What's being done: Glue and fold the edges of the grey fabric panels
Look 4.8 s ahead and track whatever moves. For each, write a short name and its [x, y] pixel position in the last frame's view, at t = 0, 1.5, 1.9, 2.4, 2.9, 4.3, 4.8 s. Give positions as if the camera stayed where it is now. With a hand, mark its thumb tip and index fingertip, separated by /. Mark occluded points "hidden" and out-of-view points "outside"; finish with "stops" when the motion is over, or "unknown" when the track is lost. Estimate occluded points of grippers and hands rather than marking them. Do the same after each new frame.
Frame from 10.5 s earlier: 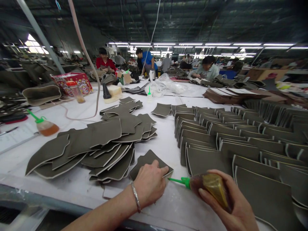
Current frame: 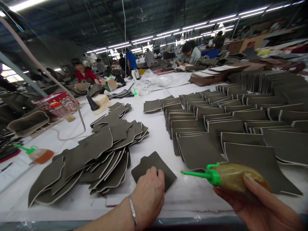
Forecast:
amber glue bottle with green nozzle: [236, 178] hidden [187, 160] [188, 159] [189, 164] hidden hidden
small stack of grey fabric panels: [154, 173] [145, 165] stops
left hand: [158, 194]/[161, 184] [154, 164]/[161, 159] [153, 164]/[161, 163] [155, 165]/[161, 161] [156, 165]/[161, 161] [153, 165]/[159, 157] [153, 165]/[160, 158]

